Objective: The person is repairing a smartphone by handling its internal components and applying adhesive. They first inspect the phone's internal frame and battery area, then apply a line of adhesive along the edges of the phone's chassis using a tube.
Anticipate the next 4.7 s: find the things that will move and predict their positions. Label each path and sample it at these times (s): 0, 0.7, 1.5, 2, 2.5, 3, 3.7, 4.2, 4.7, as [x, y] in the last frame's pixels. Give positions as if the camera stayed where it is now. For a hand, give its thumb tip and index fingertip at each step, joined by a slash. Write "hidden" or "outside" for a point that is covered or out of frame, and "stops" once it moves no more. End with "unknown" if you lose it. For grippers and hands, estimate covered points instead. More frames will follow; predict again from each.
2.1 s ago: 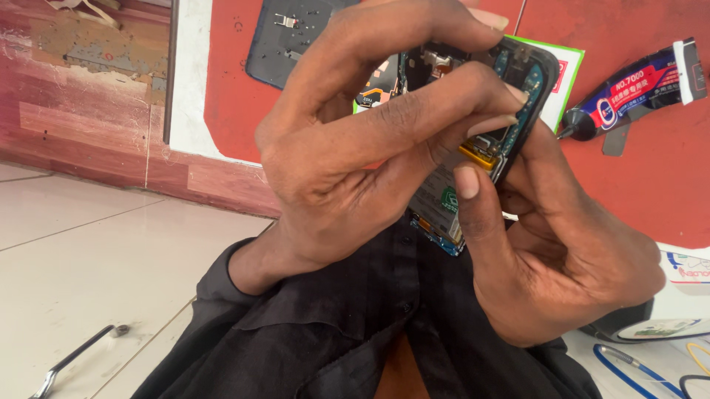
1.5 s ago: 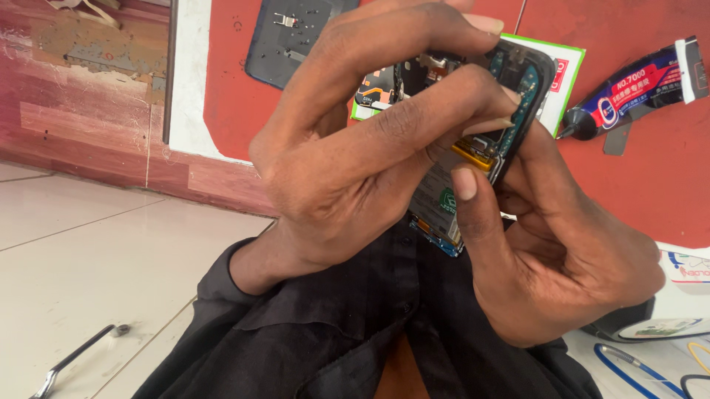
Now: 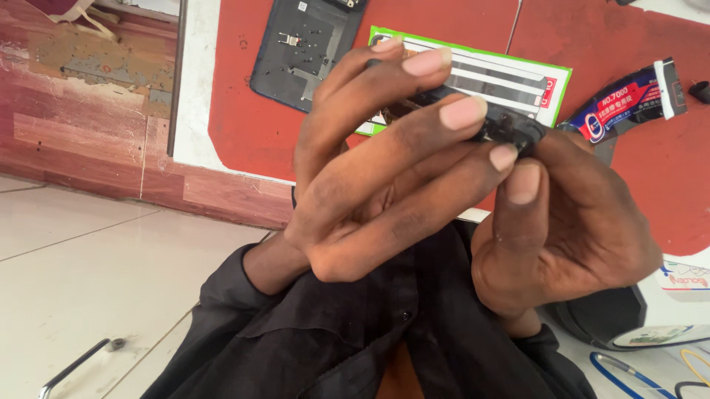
opened smartphone chassis: [494, 124] [462, 132] [474, 124] [466, 142] [465, 146] [459, 150] [477, 107] stops
left hand: [508, 165]/[506, 165] [483, 102]/[502, 77] [480, 109]/[494, 80] [481, 123]/[490, 104] [480, 132]/[487, 109] [479, 134]/[489, 117] [469, 136]/[487, 125] [465, 144]/[486, 135] [470, 150]/[485, 137]
right hand: [534, 171]/[532, 146] [525, 94]/[527, 80] [526, 100]/[532, 90] [521, 119]/[523, 108] [519, 126]/[521, 115] [513, 127]/[517, 116] [511, 127]/[519, 116] stops

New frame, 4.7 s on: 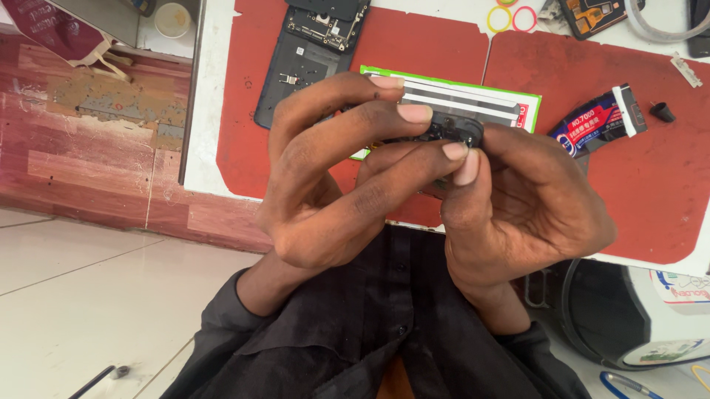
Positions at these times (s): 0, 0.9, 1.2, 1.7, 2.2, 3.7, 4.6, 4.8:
opened smartphone chassis: [448, 131] [453, 140] [460, 144] [467, 150] [469, 154] [469, 152] [475, 158] [474, 160]
left hand: [446, 167]/[454, 154] [437, 172]/[449, 164] [444, 174]/[455, 168] [462, 189]/[464, 172] [468, 197]/[470, 176] [454, 186]/[471, 173] [445, 176]/[472, 172] [447, 183]/[472, 177]
right hand: [477, 147]/[486, 132] [474, 154]/[482, 147] [482, 156]/[489, 152] [489, 160]/[487, 155] [490, 164]/[489, 154] [488, 167]/[486, 157] [499, 172]/[498, 155] [499, 173]/[499, 156]

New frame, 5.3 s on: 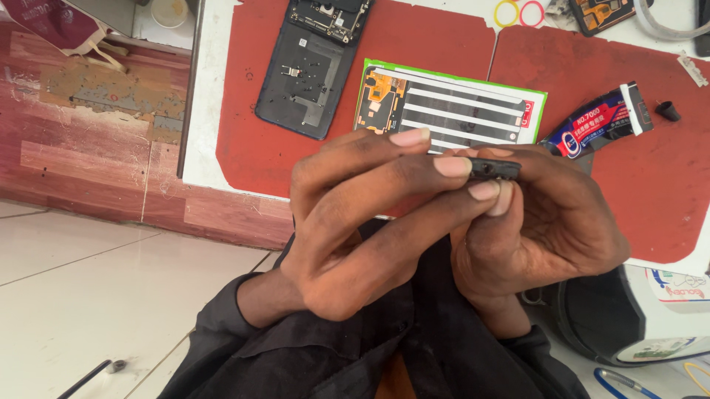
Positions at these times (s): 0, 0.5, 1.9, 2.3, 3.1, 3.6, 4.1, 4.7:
opened smartphone chassis: [487, 170] [493, 170] [488, 162] [495, 176] [479, 177] [487, 184] [471, 166] [482, 177]
left hand: [470, 202]/[483, 191] [486, 210]/[484, 190] [473, 191]/[481, 184] [491, 204]/[491, 192] [460, 198]/[478, 194] [460, 203]/[478, 202] [464, 182]/[469, 180] [469, 189]/[474, 191]
right hand: [509, 177]/[511, 156] [513, 179]/[501, 163] [513, 173]/[506, 159] [513, 186]/[502, 167] [508, 188]/[504, 162] [513, 193]/[499, 163] [495, 176]/[497, 157] [499, 178]/[498, 167]

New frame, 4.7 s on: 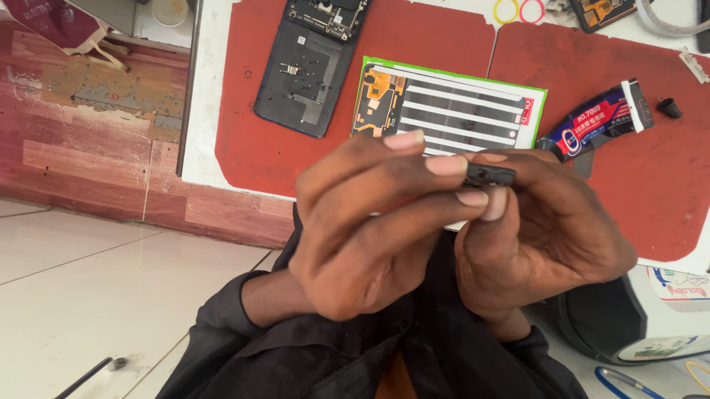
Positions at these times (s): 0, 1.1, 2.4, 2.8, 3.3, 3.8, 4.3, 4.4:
opened smartphone chassis: [481, 175] [458, 135] [498, 168] [498, 172] [509, 181] [506, 168] [513, 174] [495, 140]
left hand: [468, 187]/[472, 189] [456, 163]/[461, 153] [482, 198]/[482, 188] [485, 201]/[485, 191] [496, 217]/[496, 207] [474, 180]/[489, 182] [492, 198]/[495, 194] [464, 163]/[476, 156]
right hand: [498, 176]/[497, 165] [493, 154]/[500, 136] [523, 174]/[511, 160] [521, 181]/[496, 163] [530, 182]/[500, 168] [526, 176]/[509, 161] [529, 175]/[507, 159] [512, 153]/[509, 128]

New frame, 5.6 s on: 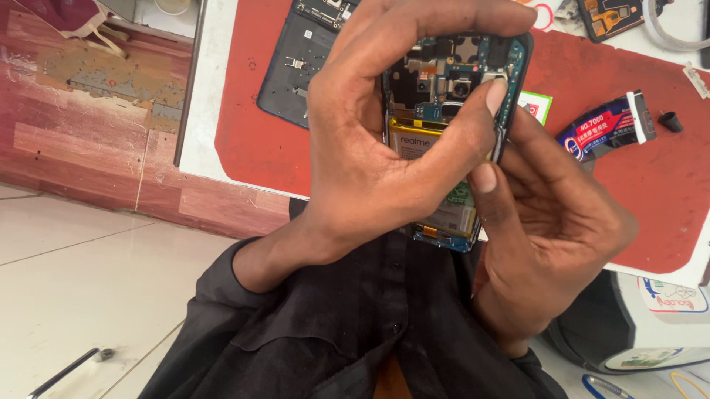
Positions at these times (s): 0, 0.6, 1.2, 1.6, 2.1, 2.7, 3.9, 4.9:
opened smartphone chassis: [449, 133] [500, 102] [401, 158] [400, 177] [401, 171] [404, 172] [359, 117] [366, 220]
blue and red adhesive tube: [599, 130] [599, 130] [599, 130] [582, 141] [656, 196] [450, 222] [639, 169] [388, 237]
left hand: [490, 88]/[484, 31] [471, 154]/[388, 29] [418, 164]/[412, 46] [415, 180]/[430, 62] [412, 188]/[414, 54] [457, 171]/[448, 184] [332, 75]/outside [349, 348]/[389, 46]
right hand: [477, 159]/[516, 116] [490, 157]/[530, 122] [625, 130]/[661, 105] [634, 131]/[659, 108] [706, 178]/[681, 158] [493, 172]/[501, 142] [658, 186]/[660, 160] [444, 235]/[464, 179]

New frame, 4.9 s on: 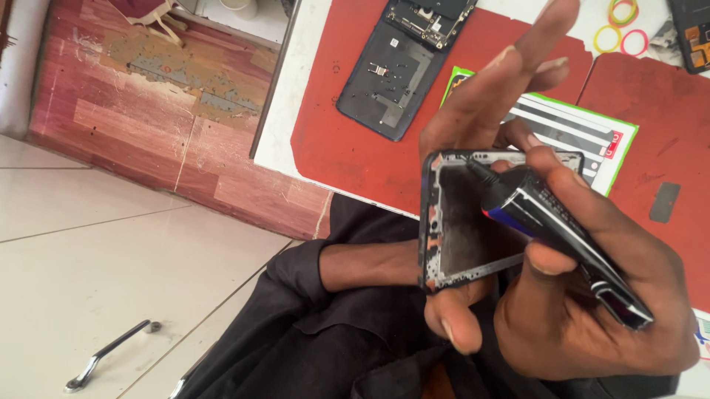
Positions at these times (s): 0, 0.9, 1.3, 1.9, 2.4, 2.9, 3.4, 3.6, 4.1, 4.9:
opened smartphone chassis: [477, 222] [481, 232] [480, 233] [477, 234] [478, 235] [476, 234] [476, 234] [476, 232] [478, 234] [481, 236]
blue and red adhesive tube: [555, 235] [542, 242] [544, 242] [546, 242] [542, 244] [543, 241] [543, 242] [548, 240] [545, 243] [553, 243]
left hand: [458, 342]/[509, 59] [454, 363]/[499, 97] [461, 371]/[498, 105] [470, 372]/[498, 109] [472, 372]/[505, 106] [470, 364]/[497, 110] [470, 366]/[488, 103] [473, 375]/[487, 97] [479, 335]/[492, 115] [521, 174]/[507, 116]
right hand: [545, 244]/[559, 192] [539, 242]/[558, 202] [540, 246]/[561, 206] [538, 242]/[564, 208] [537, 244]/[557, 210] [541, 242]/[563, 207] [544, 245]/[554, 213] [549, 239]/[555, 207] [546, 241]/[556, 204] [561, 238]/[580, 210]

